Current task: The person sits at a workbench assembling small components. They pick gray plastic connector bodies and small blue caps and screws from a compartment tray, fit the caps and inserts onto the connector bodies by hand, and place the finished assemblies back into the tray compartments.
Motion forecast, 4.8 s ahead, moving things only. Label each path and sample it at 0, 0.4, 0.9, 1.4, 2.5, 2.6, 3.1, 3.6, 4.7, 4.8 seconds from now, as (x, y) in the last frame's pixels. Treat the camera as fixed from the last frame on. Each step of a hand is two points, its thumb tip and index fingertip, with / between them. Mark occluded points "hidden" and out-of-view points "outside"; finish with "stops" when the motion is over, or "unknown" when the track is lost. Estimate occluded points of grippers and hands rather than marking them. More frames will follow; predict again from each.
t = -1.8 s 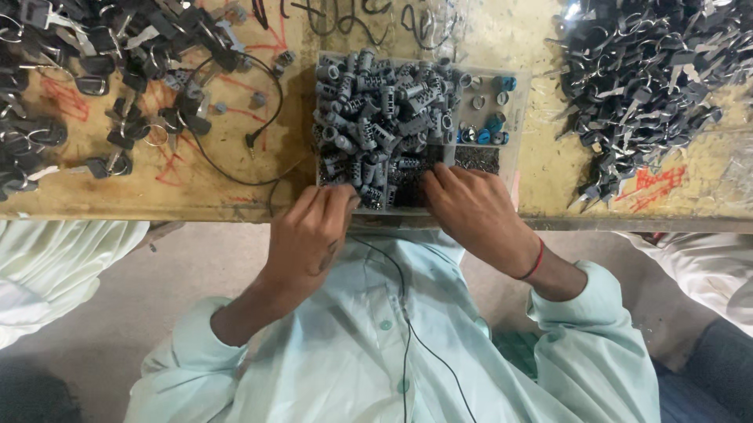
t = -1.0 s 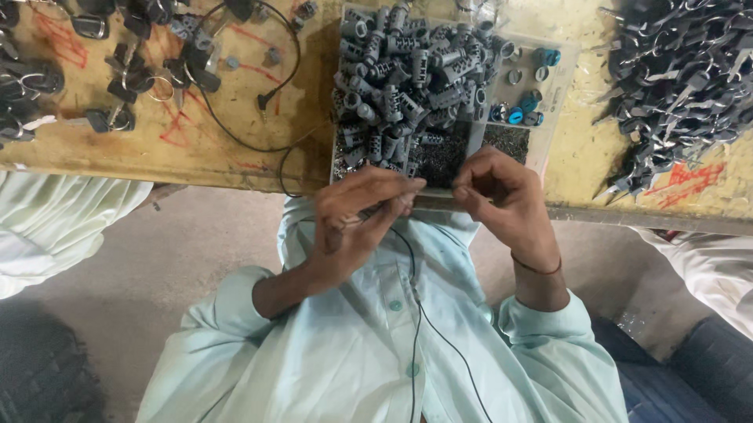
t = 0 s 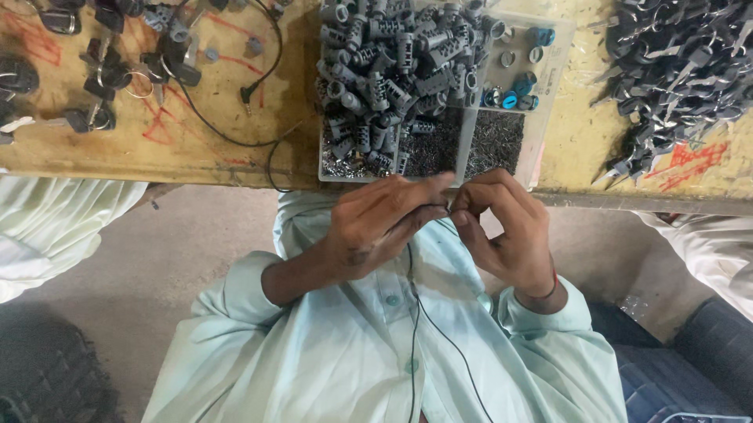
small metal insert: (447, 207) (447, 204) hidden hidden (450, 203) (452, 210) hidden hidden (451, 191) (454, 195)
left hand: (439, 212)/(441, 178) (437, 206)/(436, 193) (440, 221)/(445, 204) (453, 242)/(457, 226) (445, 216)/(456, 215) (448, 220)/(476, 241) (450, 231)/(483, 243) (433, 216)/(448, 200) (440, 196)/(446, 180) (444, 203)/(450, 186)
right hand: (457, 208)/(463, 198) (455, 206)/(467, 194) (460, 217)/(467, 191) (471, 222)/(470, 204) (457, 204)/(473, 189) (459, 213)/(471, 196) (473, 243)/(463, 214) (471, 179)/(478, 168) (463, 188)/(451, 190) (465, 195)/(451, 200)

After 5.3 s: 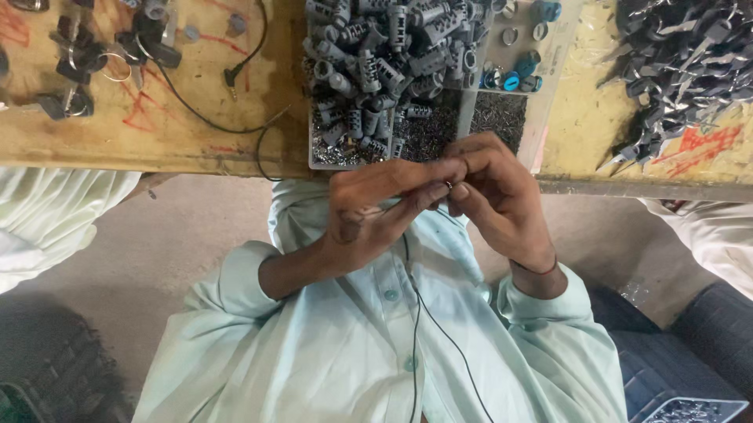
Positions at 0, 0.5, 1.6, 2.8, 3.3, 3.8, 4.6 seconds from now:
gray lock cylinder body: hidden hidden hidden hidden (456, 107) (453, 188) (447, 188)
small metal insert: (448, 184) (437, 187) (449, 191) (435, 212) (441, 205) (440, 191) hidden
left hand: (440, 194)/(449, 167) (431, 191)/(433, 182) (442, 193)/(442, 183) (429, 217)/(435, 206) (433, 209)/(439, 203) (434, 194)/(428, 191) (441, 197)/(440, 175)
right hand: (457, 185)/(454, 178) (488, 156)/(502, 149) (489, 140)/(491, 133) (440, 221)/(447, 204) (445, 105)/(463, 83) (466, 178)/(458, 165) (435, 204)/(453, 172)

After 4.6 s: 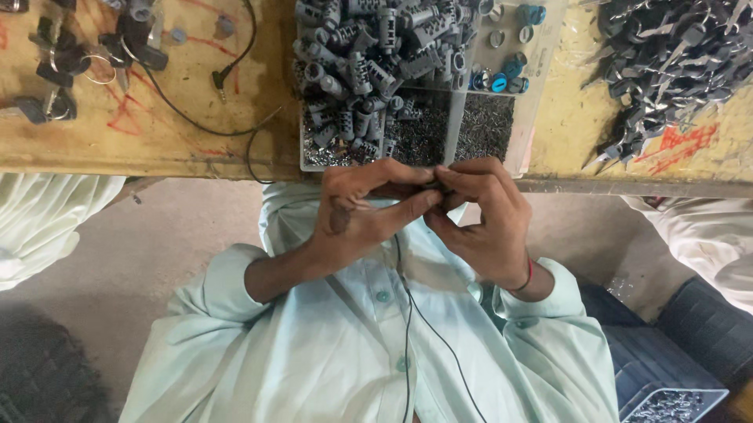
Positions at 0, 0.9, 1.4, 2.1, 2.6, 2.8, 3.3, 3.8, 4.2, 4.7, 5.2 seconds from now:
gray lock cylinder body: (438, 188) (437, 187) (438, 196) (443, 193) (446, 191) (441, 193) (429, 198) (435, 196) (494, 147) (562, 91) (570, 92)
blue cap: hidden hidden hidden (510, 32) (454, 194) (441, 190) (441, 197) (446, 195) (501, 157) (563, 113) (565, 115)
black-headed keys on a ring: hidden hidden hidden hidden hidden hidden hidden (497, 204) (528, 172) (568, 130) (567, 134)
left hand: (432, 198)/(431, 175) (426, 182)/(416, 180) (428, 201)/(414, 197) (432, 203)/(435, 193) (430, 209)/(437, 201) (431, 208)/(430, 199) (439, 201)/(441, 182) (437, 203)/(446, 179) (420, 220)/(437, 199) (330, 185)/(337, 155) (341, 170)/(336, 170)
right hand: (426, 204)/(443, 172) (449, 180)/(452, 172) (447, 193)/(451, 183) (515, 38)/(524, 30) (468, 191)/(461, 180) (452, 187)/(464, 179) (605, 72)/(605, 60) (491, 190)/(483, 178) (461, 222)/(440, 178) (537, 112)/(544, 92) (431, 160)/(432, 149)

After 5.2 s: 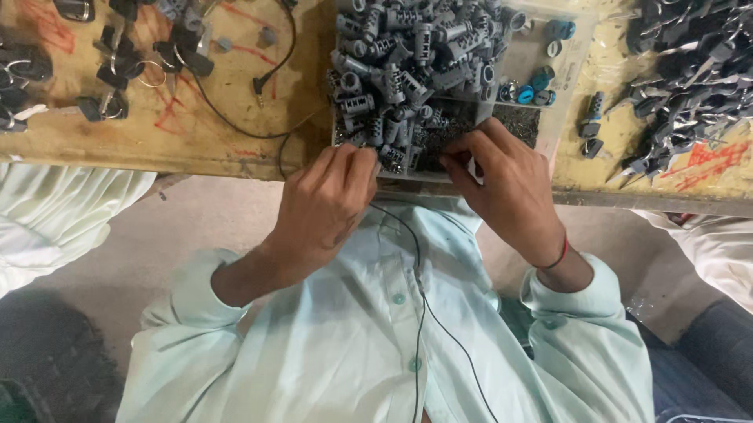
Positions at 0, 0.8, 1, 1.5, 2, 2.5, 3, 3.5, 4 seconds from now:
small metal insert: hidden (367, 160) (437, 185) (452, 197) (445, 198) (451, 197) (437, 191) (428, 194) (424, 201)
left hand: (365, 174)/(360, 174) (362, 162)/(361, 151) (414, 193)/(425, 176) (440, 198)/(446, 180) (438, 201)/(440, 191) (447, 198)/(448, 190) (431, 194)/(430, 186) (414, 196)/(419, 186) (414, 203)/(418, 193)
right hand: (453, 168)/(454, 157) (468, 163)/(469, 159) (460, 191)/(456, 189) (454, 197)/(466, 185) (493, 155)/(506, 148) (525, 147)/(528, 140) (464, 196)/(468, 189) (436, 203)/(441, 195) (432, 208)/(442, 200)

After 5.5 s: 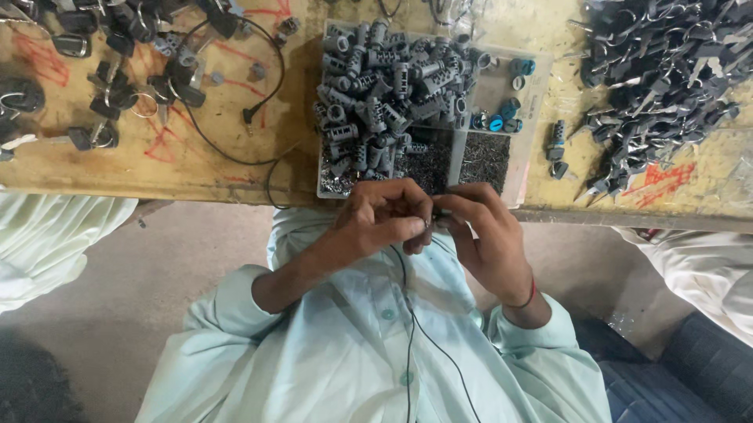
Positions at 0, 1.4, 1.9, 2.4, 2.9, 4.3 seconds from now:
blue cap: (509, 108) (509, 108) (509, 108) (509, 108) (504, 102) (443, 211)
left hand: (419, 223)/(426, 222) (427, 222)/(420, 218) (430, 222)/(421, 222) (441, 231)/(443, 199) (424, 227)/(441, 216) (436, 212)/(445, 200)
right hand: (449, 220)/(444, 201) (447, 213)/(449, 202) (446, 214)/(450, 204) (444, 212)/(456, 188) (503, 105)/(504, 94) (551, 171)/(573, 159)

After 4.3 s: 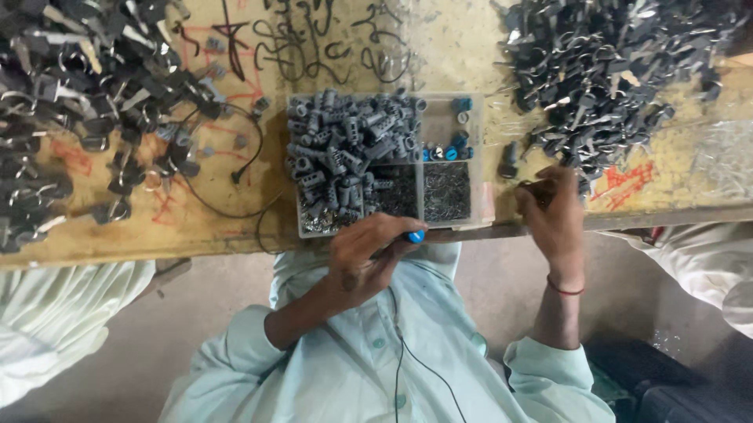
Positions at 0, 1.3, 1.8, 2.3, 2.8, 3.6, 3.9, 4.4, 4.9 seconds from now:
small metal insert: hidden hidden hidden (360, 221) (414, 225) (396, 225) (386, 234) (382, 243) (397, 250)
left hand: (415, 239)/(417, 226) (341, 265)/(349, 242) (324, 251)/(334, 216) (354, 225)/(354, 214) (403, 232)/(408, 219) (388, 224)/(392, 215) (375, 234)/(377, 223) (375, 241)/(375, 231) (391, 255)/(392, 242)
right hand: (525, 190)/(543, 176) (442, 193)/(459, 155) (420, 215)/(419, 205) (409, 211)/(416, 203) (424, 239)/(422, 234) (488, 216)/(490, 217) (460, 304)/(454, 294) (438, 313)/(426, 301) (453, 303)/(453, 292)

